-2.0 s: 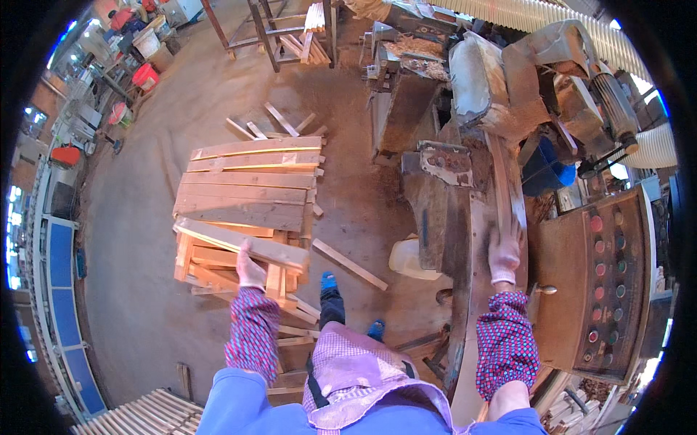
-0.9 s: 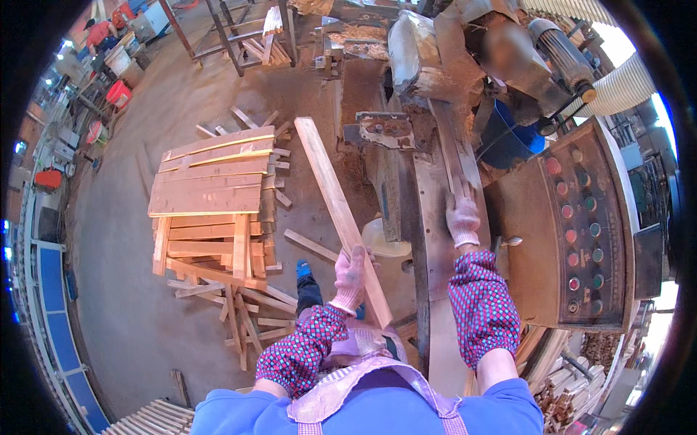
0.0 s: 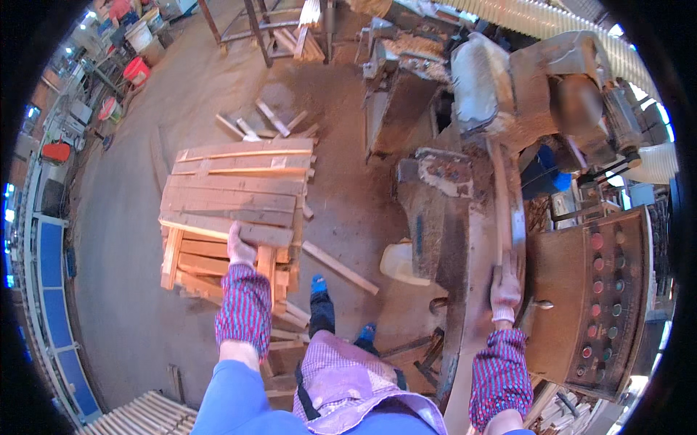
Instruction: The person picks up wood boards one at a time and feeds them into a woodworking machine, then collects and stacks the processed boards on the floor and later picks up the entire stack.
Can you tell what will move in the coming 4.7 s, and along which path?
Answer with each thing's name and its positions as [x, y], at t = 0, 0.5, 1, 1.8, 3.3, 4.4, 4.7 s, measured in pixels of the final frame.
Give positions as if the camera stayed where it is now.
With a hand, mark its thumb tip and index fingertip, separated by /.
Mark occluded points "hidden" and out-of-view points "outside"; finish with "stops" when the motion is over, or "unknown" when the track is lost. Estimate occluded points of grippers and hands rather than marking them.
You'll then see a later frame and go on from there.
wood board: [502, 201] [534, 201] hidden hidden hidden hidden hidden
wood board: [227, 227] [367, 268] [504, 233] hidden hidden hidden hidden
wood board: hidden hidden [398, 262] [491, 293] hidden hidden hidden
wood board: [229, 202] [229, 202] [229, 202] [229, 202] [511, 206] hidden hidden
wood board: hidden hidden hidden hidden [409, 278] [501, 200] [502, 196]
wood board: hidden hidden hidden hidden [233, 206] [235, 206] [272, 275]
left hand: [234, 225]/[241, 220] [386, 298]/[380, 289] [414, 299]/[415, 291] [261, 226]/[256, 232] [415, 292]/[414, 289] [245, 206]/[251, 204] [313, 275]/[316, 264]
right hand: [496, 266]/[506, 249] [403, 362]/[414, 327] [483, 302]/[495, 286] [468, 363]/[483, 347] [493, 265]/[508, 251] [498, 252]/[508, 236] [369, 319]/[372, 280]

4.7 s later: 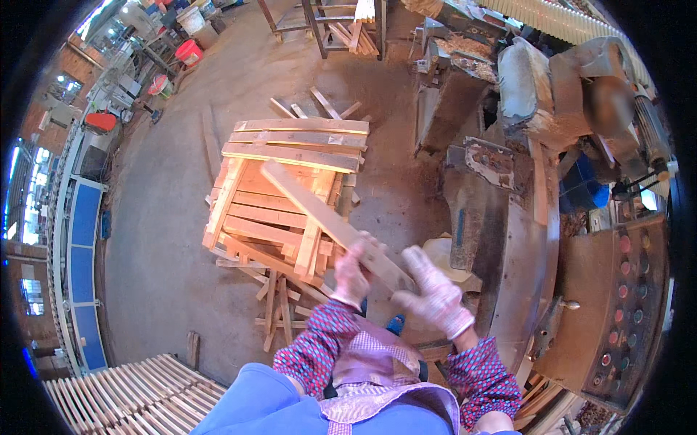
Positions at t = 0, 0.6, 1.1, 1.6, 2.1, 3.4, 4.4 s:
wood board: [332, 223] [525, 318] [548, 205] hidden hidden hidden hidden
wood board: hidden [483, 267] [452, 234] [529, 261] [537, 191] hidden hidden
wood board: [290, 156] [290, 156] [290, 156] [293, 157] [316, 195] [544, 183] hidden
wood board: hidden hidden hidden hidden hidden [501, 235] [539, 178]
wood board: [296, 139] [296, 139] [296, 139] [296, 139] [296, 139] [296, 139] [331, 205]
left hand: [362, 243]/[365, 235] [480, 299]/[478, 295] [463, 282]/[464, 272] [308, 162]/[308, 172] [325, 203]/[333, 199] [469, 281]/[470, 259] [339, 212]/[343, 206]
right hand: [410, 290]/[417, 251] [494, 353]/[513, 339] [465, 320]/[490, 285] [503, 334]/[524, 321] [476, 236]/[489, 215] [474, 341]/[495, 317] [424, 256]/[433, 223]

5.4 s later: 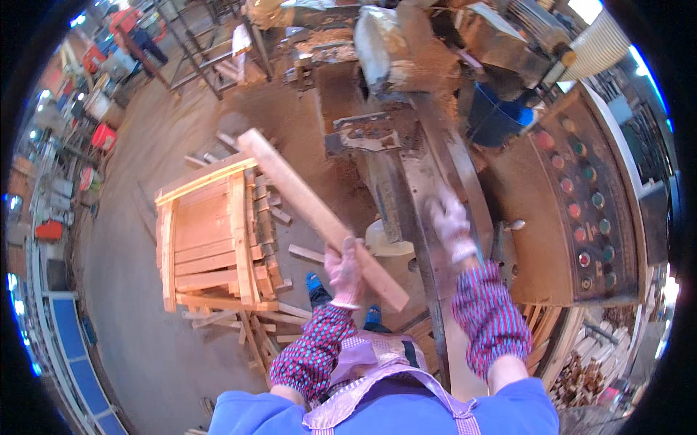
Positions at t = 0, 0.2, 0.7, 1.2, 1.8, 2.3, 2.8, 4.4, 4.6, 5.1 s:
wood board: [436, 152] [428, 130] hidden hidden hidden hidden hidden hidden hidden hidden
wood board: [323, 217] [353, 192] [442, 164] [415, 128] hidden hidden hidden hidden hidden hidden
wood board: [203, 174] [203, 174] [211, 172] [233, 201] [459, 242] [438, 150] hidden hidden hidden hidden
wood board: hidden hidden hidden hidden [352, 233] [338, 215] [452, 210] hidden hidden hidden
wood board: [240, 236] [240, 236] [240, 236] [240, 236] [240, 236] [240, 236] [239, 210] [436, 152] hidden hidden
wood board: hidden hidden hidden hidden hidden hidden hidden [359, 203] [419, 213] [460, 157]
wood board: [167, 253] [167, 253] [167, 253] [167, 253] [167, 253] [167, 253] [167, 253] [167, 253] [167, 253] [172, 226]
left hand: [350, 238]/[347, 235] [384, 241]/[375, 226] [221, 167]/[224, 177] [242, 210]/[247, 206] [361, 258]/[362, 253] [367, 242]/[365, 234] [261, 260]/[236, 252] [407, 262]/[401, 242] [390, 281]/[373, 251] [183, 264]/[164, 258]
right hand: [430, 212]/[436, 191] [406, 302]/[421, 264] [463, 252]/[476, 233] [347, 215]/[350, 185] [453, 317]/[467, 296] [409, 261]/[415, 228] [456, 284]/[469, 265] [422, 244]/[425, 218] [436, 310]/[448, 281] [477, 224]/[482, 207]

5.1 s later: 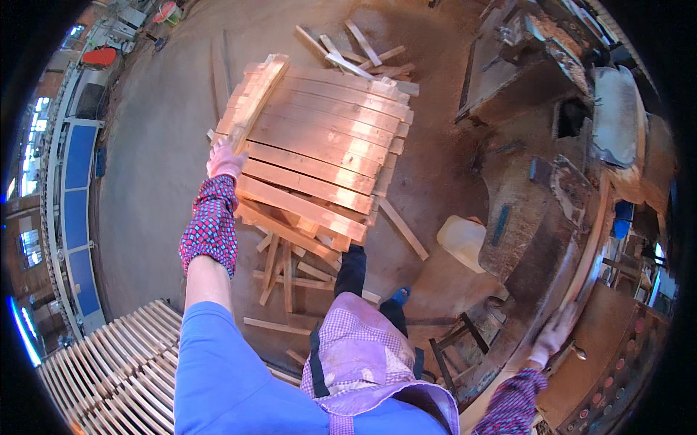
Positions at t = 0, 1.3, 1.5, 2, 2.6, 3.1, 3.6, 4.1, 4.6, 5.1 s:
wood board: [253, 105] [565, 316] [592, 257] [598, 280] hidden hidden hidden hidden hidden hidden
wood board: hidden [506, 320] [491, 332] [523, 348] [548, 339] hidden hidden hidden hidden hidden
wood board: [278, 326] [278, 326] [278, 326] [278, 326] [278, 326] [278, 326] [276, 331] [285, 357] [276, 367] [242, 309]
wood board: hidden hidden [330, 293] [330, 293] [330, 293] [330, 293] [325, 277] [322, 286] [257, 230] [261, 251]
left hand: [243, 155]/[221, 138] [483, 374]/[488, 349] [474, 381]/[477, 354] [486, 396]/[486, 364] [286, 366]/[284, 361] [305, 358]/[307, 362] [286, 327]/[288, 333] [304, 370]/[300, 371] [297, 378]/[295, 382] [265, 314]/[266, 311]
right hand: [559, 313]/[571, 302] [531, 353]/[546, 344] [569, 280]/[577, 269] [474, 406]/[494, 387] [577, 304]/[587, 291] [390, 315]/[387, 300] [357, 297]/[362, 285] [362, 296]/[365, 284] [267, 234]/[259, 224] [283, 255]/[280, 249]

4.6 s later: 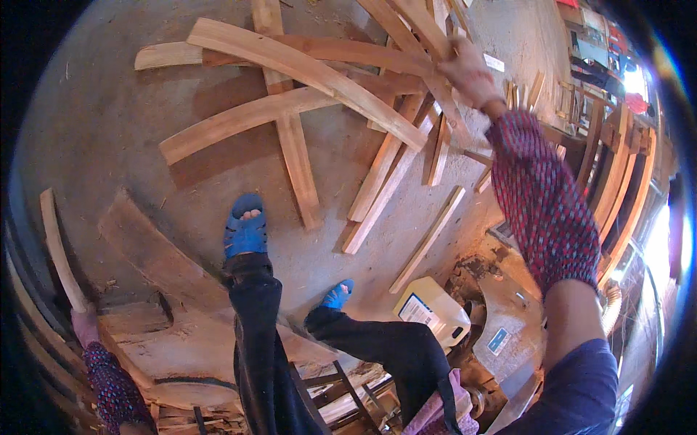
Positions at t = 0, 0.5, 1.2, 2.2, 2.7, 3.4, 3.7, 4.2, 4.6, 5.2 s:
wood board: [60, 256] [163, 32] [267, 78] hidden hidden hidden hidden hidden hidden hidden
wood board: [425, 33] [392, 46] [340, 37] hidden hidden hidden hidden hidden hidden hidden
bundle of wood boards: [294, 87] [294, 87] [297, 86] [383, 139] [392, 147] [523, 131] [624, 262] [610, 351] [555, 367] [552, 350]
left hand: [88, 303]/[78, 305] [205, 136]/[203, 126] [294, 70]/[299, 74] [373, 164]/[369, 168] [391, 154]/[379, 165] [547, 247]/[490, 214] [589, 393]/[560, 360] [591, 389]/[578, 379] [566, 372]/[547, 367] [564, 360]/[544, 351]
right hand: [438, 62]/[449, 42] [397, 104]/[396, 88] [333, 57]/[346, 33] [396, 173]/[398, 159] [436, 172]/[409, 161] [604, 233]/[551, 192] [634, 370]/[622, 322] [589, 410]/[587, 389] [557, 382]/[546, 372] [543, 372]/[536, 365]

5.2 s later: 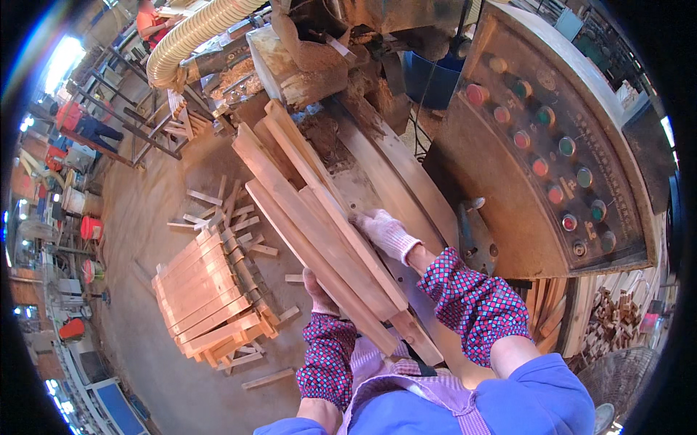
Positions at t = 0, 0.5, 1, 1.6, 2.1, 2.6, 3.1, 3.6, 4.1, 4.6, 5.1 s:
wood board: [332, 201] [338, 209] [397, 217] [313, 133] [313, 133] hidden hidden hidden hidden hidden hidden
wood board: hidden hidden hidden hidden [406, 251] [356, 136] [339, 115] hidden hidden hidden hidden
wood board: hidden hidden hidden hidden [365, 264] [363, 258] [432, 240] [360, 136] [343, 128] hidden hidden
wood board: hidden hidden hidden hidden hidden hidden [329, 193] [329, 185] [362, 215] [368, 161] [346, 131]
left hand: [303, 270]/[328, 247] [301, 273]/[330, 245] [306, 269]/[332, 247] [314, 267]/[341, 247] [305, 263]/[334, 241] [314, 266]/[340, 245] [305, 260]/[334, 239] [317, 269]/[345, 249] [313, 263]/[337, 244] [320, 268]/[340, 251] [311, 269]/[338, 251]
right hand: [358, 218]/[359, 220] [357, 237]/[362, 222] [435, 281]/[440, 254] [357, 192]/[356, 170] [436, 322]/[440, 295] [376, 171]/[378, 151] [438, 330]/[462, 297] [390, 178]/[389, 158] [398, 259]/[405, 235] [404, 219]/[403, 203] [346, 232]/[358, 203]

